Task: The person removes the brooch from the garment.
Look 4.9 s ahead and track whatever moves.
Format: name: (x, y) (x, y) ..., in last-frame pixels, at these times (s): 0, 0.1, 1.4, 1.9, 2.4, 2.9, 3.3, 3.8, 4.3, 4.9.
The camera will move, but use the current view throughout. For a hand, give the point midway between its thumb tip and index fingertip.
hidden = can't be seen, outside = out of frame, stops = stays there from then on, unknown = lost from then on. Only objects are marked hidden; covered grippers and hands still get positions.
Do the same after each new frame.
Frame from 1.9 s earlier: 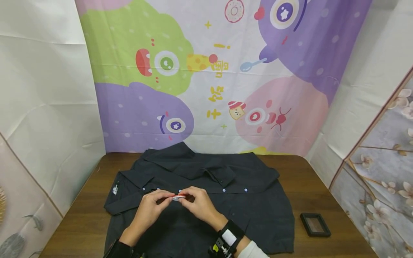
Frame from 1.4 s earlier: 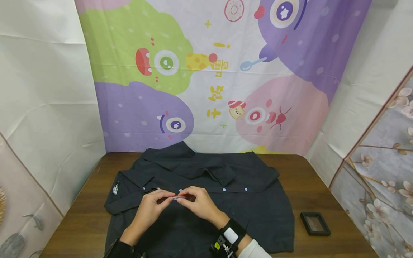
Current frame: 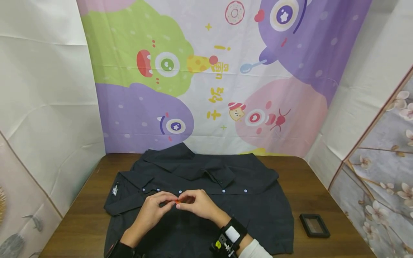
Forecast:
round red brooch: (177, 202) (178, 202) (182, 199) (185, 196) (187, 193) (189, 190) (192, 188) (196, 185) (202, 182) (208, 180)
left hand: (176, 197) (176, 197) (175, 194) (175, 193) (174, 192) stops
right hand: (177, 199) (177, 199) (178, 197) (181, 195) (183, 193) (184, 189) (187, 186) (191, 184) (196, 181) (201, 180)

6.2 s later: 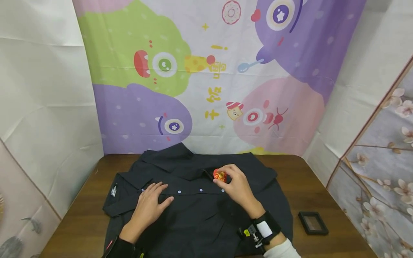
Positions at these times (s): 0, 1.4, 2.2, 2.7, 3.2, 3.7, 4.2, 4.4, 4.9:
round red brooch: (220, 176) (236, 174) (245, 175) (251, 175) (257, 176) (262, 177) (267, 177) (269, 177) (274, 178)
right hand: (213, 174) (228, 173) (237, 173) (242, 173) (248, 173) (253, 174) (259, 174) (260, 174) (264, 175)

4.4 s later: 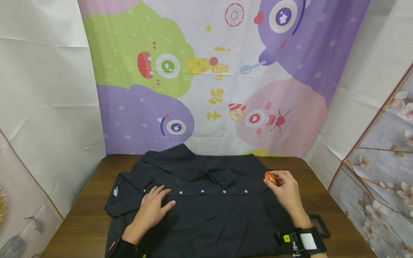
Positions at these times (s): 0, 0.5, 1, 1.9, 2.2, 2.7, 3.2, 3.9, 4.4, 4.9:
round red brooch: (271, 178) (276, 179) (286, 181) (291, 184) (293, 185) (296, 187) (300, 188) (308, 196) (310, 201) (313, 205)
right hand: (262, 175) (266, 176) (274, 175) (281, 179) (282, 180) (286, 183) (290, 183) (297, 191) (299, 196) (302, 200)

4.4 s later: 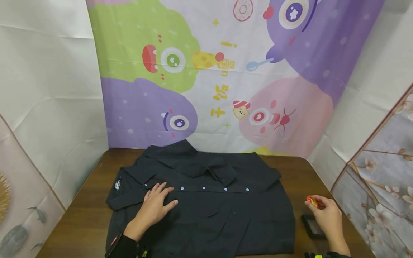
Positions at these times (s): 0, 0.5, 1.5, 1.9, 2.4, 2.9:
round red brooch: (312, 201) (315, 206) (318, 212) (316, 214) (315, 217) (314, 219)
right hand: (301, 196) (305, 201) (308, 206) (306, 209) (305, 212) (304, 213)

